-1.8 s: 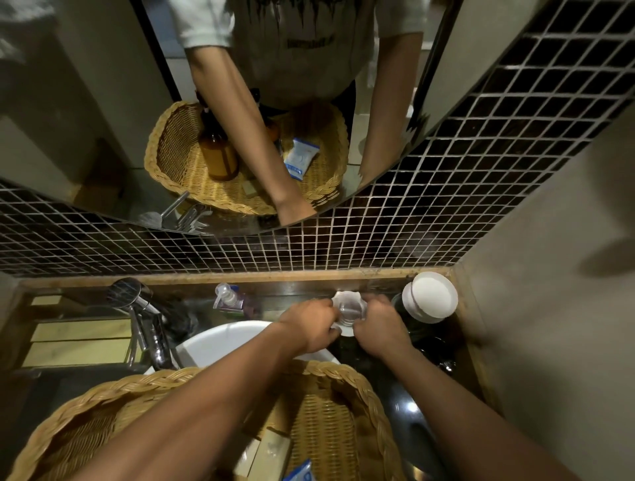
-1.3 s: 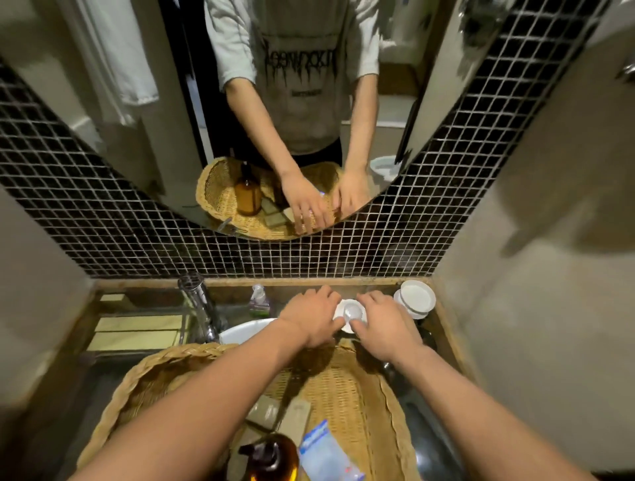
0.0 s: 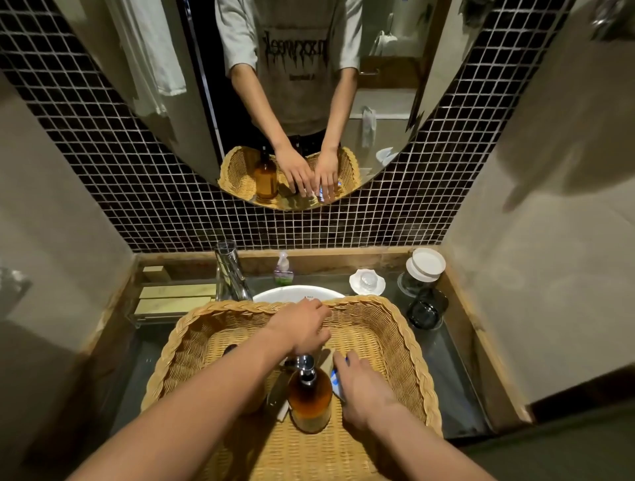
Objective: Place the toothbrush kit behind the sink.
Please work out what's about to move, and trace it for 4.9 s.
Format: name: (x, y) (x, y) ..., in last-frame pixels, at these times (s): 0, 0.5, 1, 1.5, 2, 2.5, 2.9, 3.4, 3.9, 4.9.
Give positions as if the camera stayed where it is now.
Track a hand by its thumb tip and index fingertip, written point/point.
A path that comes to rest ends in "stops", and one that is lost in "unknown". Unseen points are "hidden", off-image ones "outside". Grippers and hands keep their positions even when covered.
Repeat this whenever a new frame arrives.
blue and white toothbrush packet: (336, 383) (335, 374) (334, 356) (340, 289) (332, 280) (327, 286) stops
left hand: (331, 328)/(329, 308) (330, 329)/(329, 310) (329, 324)/(328, 307) (333, 298)/(332, 274) (330, 281)/(332, 253) (318, 279)/(322, 264) (318, 283)/(323, 273) (322, 287)/(320, 284) (326, 273)/(321, 261) (308, 328)/(300, 302)
right hand: (353, 402)/(336, 349) (352, 387)/(335, 344) (353, 376)/(337, 328) (350, 304)/(339, 256) (329, 284)/(326, 239) (329, 284)/(318, 256) (336, 289)/(326, 280) (333, 285)/(324, 283) (326, 266)/(324, 257) (331, 337)/(323, 310)

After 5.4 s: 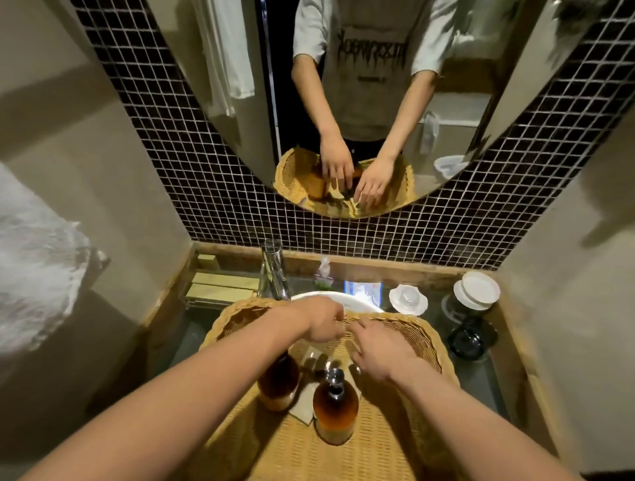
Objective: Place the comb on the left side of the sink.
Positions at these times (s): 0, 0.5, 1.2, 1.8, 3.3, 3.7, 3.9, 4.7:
small beige comb box: (315, 360) (315, 360) (323, 357) (324, 356) (310, 289) (272, 266) (247, 251) (211, 249)
left hand: (342, 328)/(342, 310) (333, 332)/(338, 318) (316, 365)/(325, 347) (315, 366)/(324, 342) (302, 290)/(308, 283) (271, 271)/(270, 261) (246, 256)/(248, 247) (199, 254)/(205, 249)
right hand: (349, 349)/(344, 322) (343, 355)/(340, 328) (339, 362)/(342, 345) (346, 368)/(341, 336) (301, 297)/(309, 270) (266, 277)/(266, 257) (245, 261)/(243, 242) (230, 248)/(227, 239)

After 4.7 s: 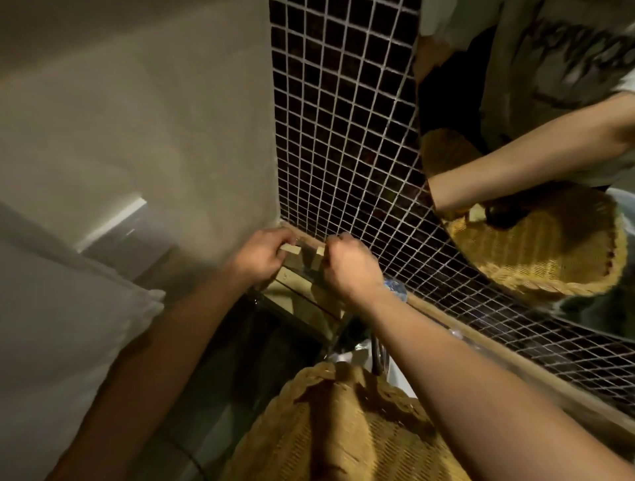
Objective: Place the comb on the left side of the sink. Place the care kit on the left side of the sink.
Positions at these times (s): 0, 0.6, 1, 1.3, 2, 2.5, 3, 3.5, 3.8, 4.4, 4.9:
left hand: (284, 251)/(293, 244) (285, 253)/(289, 244) (290, 258)/(293, 244) (298, 259)/(295, 243) (298, 256)/(292, 238) (295, 252)/(293, 241) (306, 276)/(297, 251) (354, 334)/(331, 294) (421, 418)/(393, 359) outside outside
right hand: (327, 262)/(326, 246) (315, 265)/(311, 256) (312, 259)/(310, 251) (312, 264)/(312, 253) (312, 283)/(310, 262) (310, 284)/(309, 260) (314, 298)/(314, 269) (352, 366)/(357, 312) (409, 440)/(416, 369) outside outside

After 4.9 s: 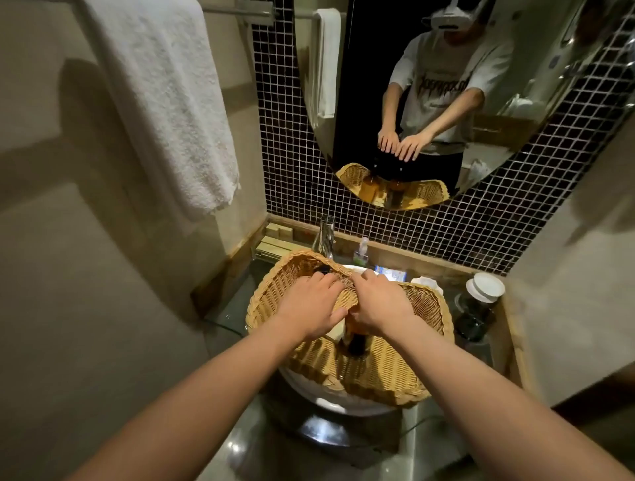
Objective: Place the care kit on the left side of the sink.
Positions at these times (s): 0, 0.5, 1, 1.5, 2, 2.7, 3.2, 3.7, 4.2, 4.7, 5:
small beige care kit box: (336, 330) hidden hidden hidden hidden (340, 327) (341, 327) (354, 327) (352, 285) (338, 217) (323, 201)
amber pump bottle with dark label: (357, 337) (357, 337) (364, 323) (392, 316) stops
left hand: (348, 305)/(345, 277) (351, 323)/(351, 293) (359, 324)/(360, 303) (384, 320)/(388, 296) (362, 340)/(363, 315) (345, 349)/(345, 339) (340, 345)/(345, 331) (346, 338)/(355, 310) (348, 296)/(354, 258) (332, 227)/(342, 189) (318, 201)/(324, 181)
right hand: (350, 309)/(352, 280) (365, 324)/(370, 283) (365, 335)/(371, 304) (392, 326)/(401, 297) (381, 340)/(387, 322) (347, 348)/(344, 309) (344, 343)/(345, 305) (354, 346)/(358, 286) (347, 305)/(354, 237) (344, 206)/(341, 193) (327, 192)/(326, 185)

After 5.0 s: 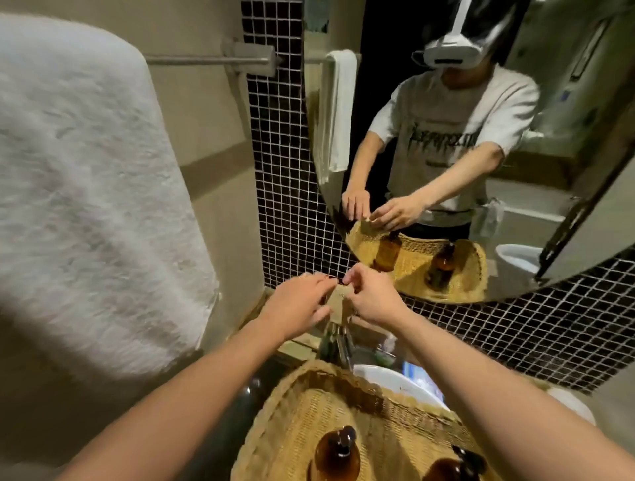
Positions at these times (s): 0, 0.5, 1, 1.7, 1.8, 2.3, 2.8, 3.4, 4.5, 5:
small beige care kit box: (339, 303) (315, 293) (305, 302) (290, 310) (289, 311) (289, 312) (285, 313) (277, 314) stops
left hand: (333, 306)/(340, 277) (310, 284)/(313, 281) (301, 296)/(304, 292) (283, 308)/(288, 302) (282, 308)/(286, 303) (282, 324)/(288, 313) (280, 328)/(287, 309) (284, 323)/(287, 308) (368, 377)/(352, 349) (437, 426)/(418, 380)
right hand: (345, 293)/(344, 284) (317, 291)/(316, 282) (313, 300)/(308, 294) (307, 310)/(303, 305) (303, 312)/(301, 308) (301, 323)/(295, 320) (298, 326)/(294, 321) (295, 322)/(292, 316) (374, 399)/(376, 366) (444, 442)/(443, 391)

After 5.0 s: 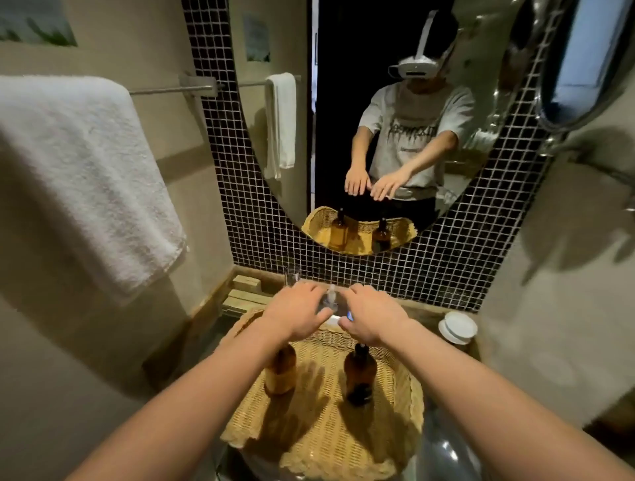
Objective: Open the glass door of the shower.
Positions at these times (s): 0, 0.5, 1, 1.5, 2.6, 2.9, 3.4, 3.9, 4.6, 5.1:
left hand: (332, 307)/(326, 288) (455, 402)/(457, 372) outside outside outside outside unknown
right hand: (336, 316)/(340, 290) (456, 401)/(470, 376) outside outside outside unknown

